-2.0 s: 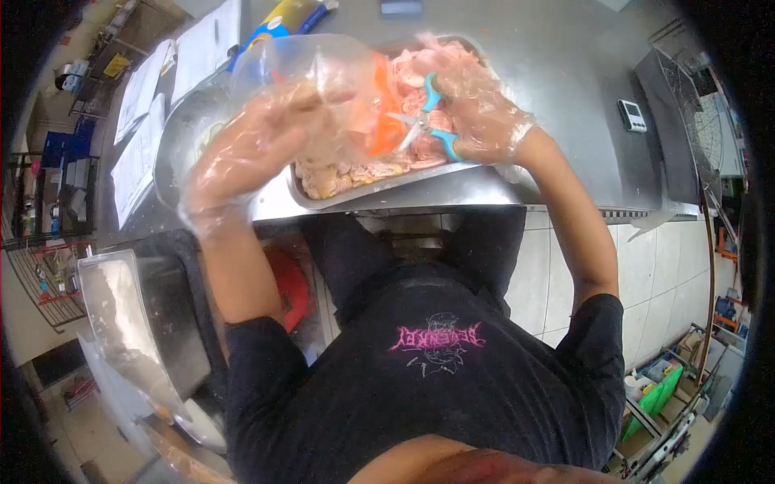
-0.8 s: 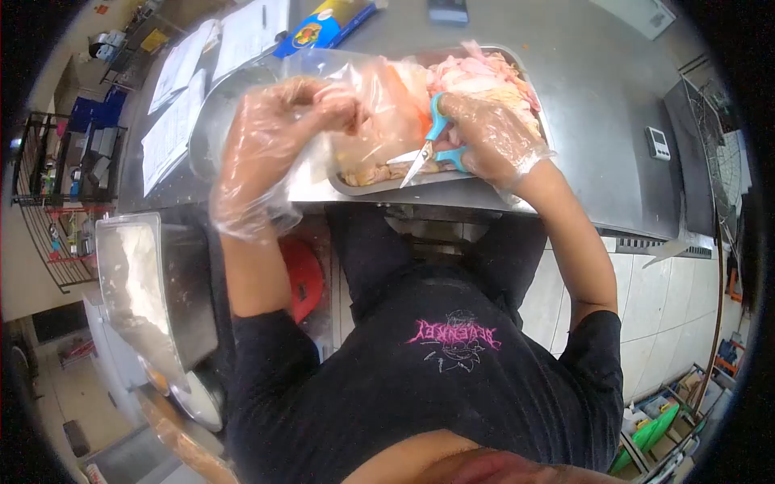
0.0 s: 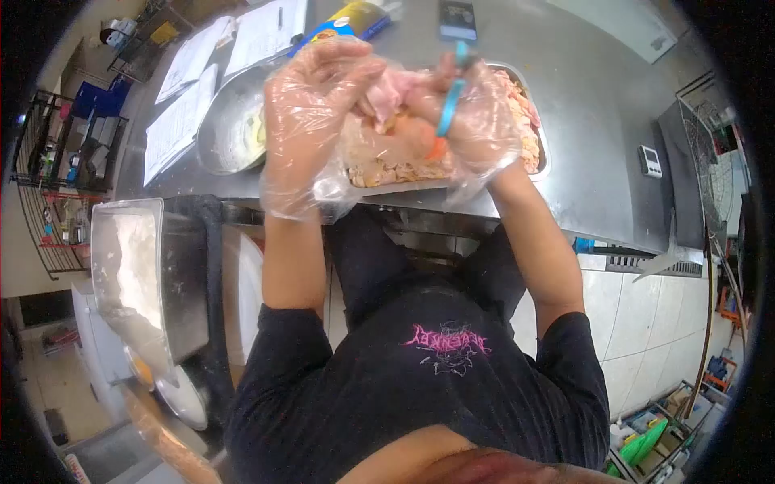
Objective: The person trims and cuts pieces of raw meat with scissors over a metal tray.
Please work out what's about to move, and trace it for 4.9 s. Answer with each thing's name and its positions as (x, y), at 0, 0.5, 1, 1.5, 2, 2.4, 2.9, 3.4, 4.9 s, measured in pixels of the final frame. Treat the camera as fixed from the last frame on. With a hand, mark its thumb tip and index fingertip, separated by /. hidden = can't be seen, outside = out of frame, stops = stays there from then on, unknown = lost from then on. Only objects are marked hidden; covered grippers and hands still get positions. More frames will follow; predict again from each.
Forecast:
blue-handled scissors: (457, 82) (527, 72) (550, 55) (562, 47) (545, 34) (543, 41) (511, 72) (490, 59) (486, 96)
clear plastic meat bag with orange stripe: (381, 133) (328, 131) stops
large pink and yellowish piece of raw chicken skin: (390, 92) (456, 69) (461, 74) (448, 74) (448, 59) (464, 85) (410, 81) (398, 91) (434, 102)
left hand: (377, 67)/(366, 53) (437, 47)/(423, 35) (438, 71)/(448, 81) (415, 74)/(408, 66) (449, 80)/(442, 56) (441, 91)/(454, 103) (386, 59)/(404, 47) (376, 66)/(389, 50) (404, 71)/(427, 65)
right hand: (402, 94)/(429, 72) (476, 72)/(509, 63) (491, 74)/(512, 61) (496, 56)/(514, 39) (498, 54)/(505, 43) (487, 56)/(510, 48) (486, 98)/(491, 70) (468, 72)/(476, 39) (467, 106)/(498, 89)

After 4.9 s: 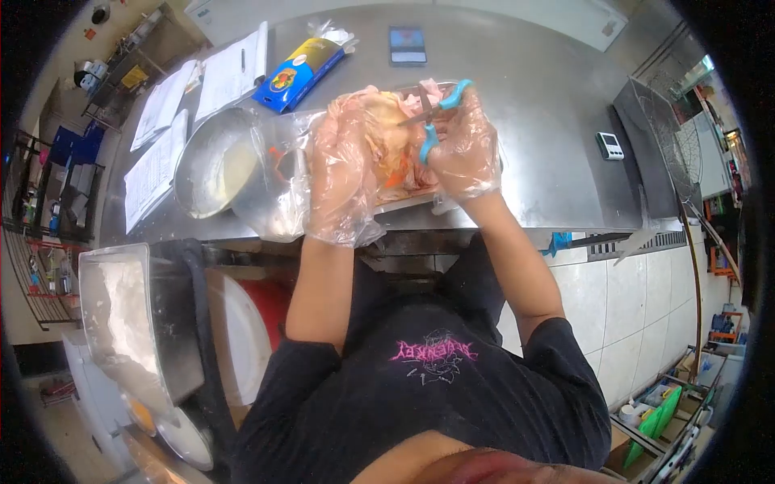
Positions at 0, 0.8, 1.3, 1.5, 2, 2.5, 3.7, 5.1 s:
blue-handled scissors: (432, 115) (495, 60) (491, 64) (509, 81) (512, 117) (442, 195) (469, 203) (497, 166)
large pink and yellowish piece of raw chicken skin: (385, 128) (413, 112) (424, 117) (430, 121) (403, 139) (420, 157) (461, 172) (421, 147)
left hand: (355, 104)/(375, 96) (364, 124)/(354, 90) (441, 136)/(434, 124) (416, 124)/(421, 117) (360, 114)/(417, 107) (419, 150)/(445, 148) (428, 193)/(454, 172) (409, 119)/(404, 124)
right hand: (416, 128)/(442, 107) (448, 93)/(456, 65) (444, 90)/(454, 64) (467, 107)/(467, 87) (468, 136)/(475, 117) (429, 222)/(419, 230) (458, 257)/(415, 200) (438, 180)/(449, 165)

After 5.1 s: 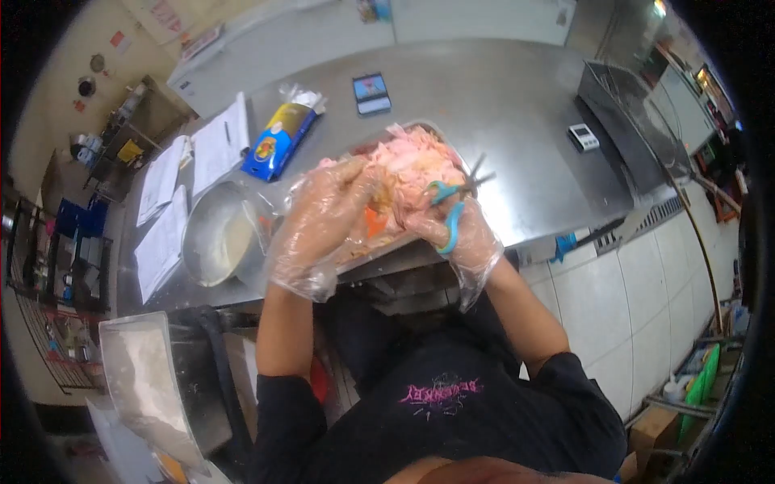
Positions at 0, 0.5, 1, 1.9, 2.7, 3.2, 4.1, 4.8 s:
blue-handled scissors: (460, 194) (452, 176) (472, 155) (451, 206) (425, 227) (432, 229) (449, 167) (468, 156)
large pink and yellowish piece of raw chicken skin: (387, 194) (397, 186) (414, 178) (363, 176) (401, 205) (410, 210) (393, 176) (377, 171)
left hand: (370, 171)/(370, 175) (373, 170)/(371, 174) (379, 164)/(370, 158) (330, 169)/(379, 154) (408, 212)/(414, 204) (418, 224)/(415, 220) (373, 212)/(395, 191) (348, 157)/(357, 163)
right hand: (408, 220)/(417, 204) (405, 189)/(422, 158) (419, 172)/(440, 149) (407, 251)/(418, 216) (417, 255)/(425, 266) (422, 267)/(424, 269) (395, 204)/(403, 173) (419, 183)/(434, 165)

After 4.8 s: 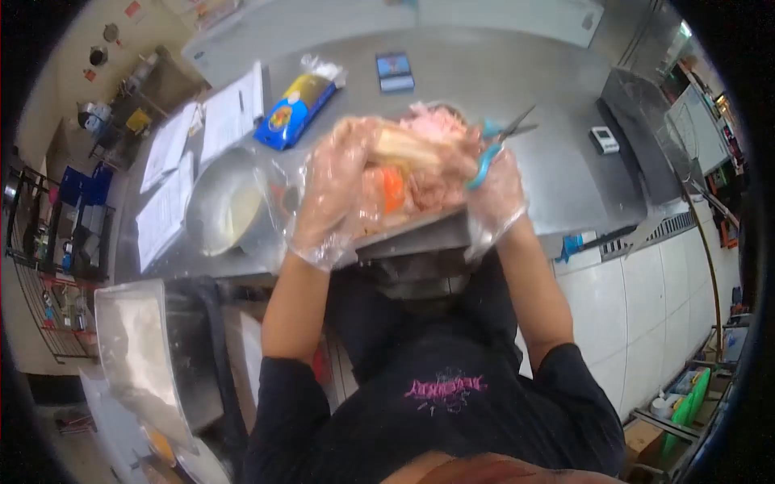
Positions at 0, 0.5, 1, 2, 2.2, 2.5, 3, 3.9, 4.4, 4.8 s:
blue-handled scissors: (496, 140) (468, 98) (500, 131) (443, 229) (439, 229) (453, 219) (452, 207) (520, 200) (507, 218) (505, 218)
clear plastic meat bag with orange stripe: (300, 194) (300, 194) (300, 194) (300, 194) (300, 194) (300, 194) (300, 194) (300, 194) (336, 176) (341, 184)
large pink and yellowish piece of raw chicken skin: (402, 145) (430, 134) (420, 165) (422, 193) (415, 203) (432, 195) (430, 182) hidden hidden hidden
left hand: (375, 126)/(382, 134) (410, 141)/(403, 106) (416, 169)/(425, 149) (421, 216)/(418, 193) (425, 209)/(425, 213) (430, 218)/(429, 207) (424, 226)/(427, 210) (376, 119)/(386, 112) (352, 198)/(350, 173) (348, 209)/(346, 194)
right hand: (444, 163)/(461, 146) (427, 128)/(441, 105) (476, 143)/(467, 138) (427, 271)/(435, 267) (422, 272)/(438, 271) (436, 252)/(445, 263) (489, 202)/(431, 240) (536, 202)/(496, 245) (518, 231)/(489, 261) (514, 226)/(485, 258)

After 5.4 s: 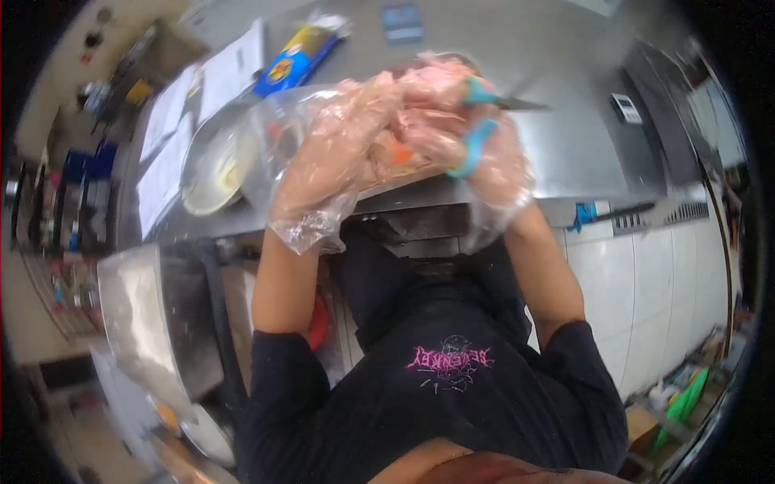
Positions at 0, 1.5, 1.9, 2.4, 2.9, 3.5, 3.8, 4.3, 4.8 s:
blue-handled scissors: (492, 111) (480, 129) (483, 120) (511, 104) (484, 107) (508, 88) (511, 82) (531, 116) (451, 215)
pink piece of raw chicken skin: (409, 111) (424, 122) (438, 118) (435, 122) (419, 126) (411, 111) (423, 110) (433, 138) (420, 151)
left hand: (391, 81)/(413, 100) (418, 119)/(401, 95) (432, 126)/(412, 88) (413, 107)/(398, 81) (394, 106)/(402, 107) (359, 112)/(357, 92) (394, 117)/(383, 78) (401, 135)/(434, 142) (388, 153)/(416, 138)
right hand: (416, 141)/(431, 105) (436, 131)/(459, 107) (450, 121)/(469, 109) (457, 114)/(473, 98) (443, 123)/(467, 104) (444, 108)/(468, 79) (446, 108)/(474, 76) (460, 125)/(488, 107) (439, 265)/(438, 249)

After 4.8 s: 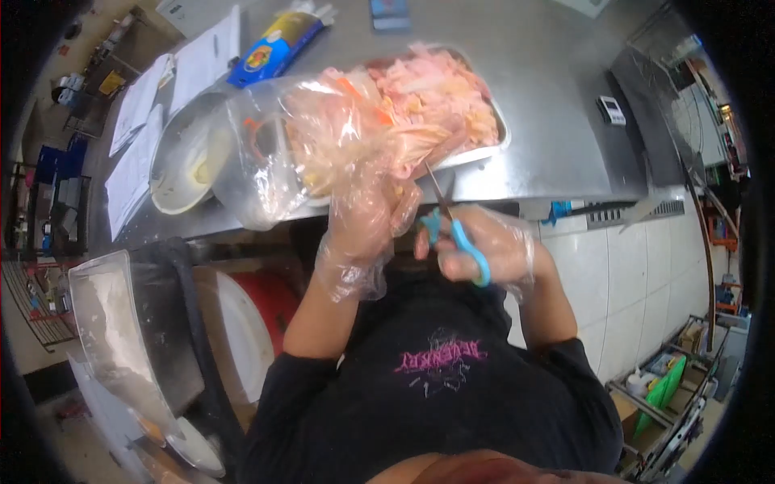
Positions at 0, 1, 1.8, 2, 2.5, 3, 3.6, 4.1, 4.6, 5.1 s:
blue-handled scissors: (448, 218) (472, 197) (523, 187) (518, 181) (513, 182) (519, 195) (507, 174) (353, 149) (375, 143) (412, 99)
clear plastic meat bag with orange stripe: (303, 140) (303, 140) (303, 140) (303, 140) (326, 123) (333, 123) (322, 132) (298, 131) stops
pink piece of raw chicken skin: (414, 148) (451, 187) hidden hidden hidden hidden hidden hidden hidden hidden
pink piece of raw chicken skin: hidden hidden hidden hidden hidden hidden hidden (314, 161) (290, 146) (339, 116)
left hand: (381, 150)/(407, 134) (452, 204)/(444, 202) (376, 59)/(370, 47) (303, 144)/(300, 136) (355, 149)/(366, 116) (365, 146)/(367, 135) (359, 144)/(348, 131) (314, 166)/(307, 167) (262, 139)/(281, 145) (330, 122)/(337, 116)
right hand: (439, 272)/(431, 251) (467, 228)/(460, 250) (526, 197)/(488, 231) (518, 192)/(486, 221) (520, 207)/(475, 226) (528, 220)/(481, 237) (452, 208)/(457, 201) (357, 153)/(369, 135) (359, 147)/(368, 122) (346, 122)/(371, 96)

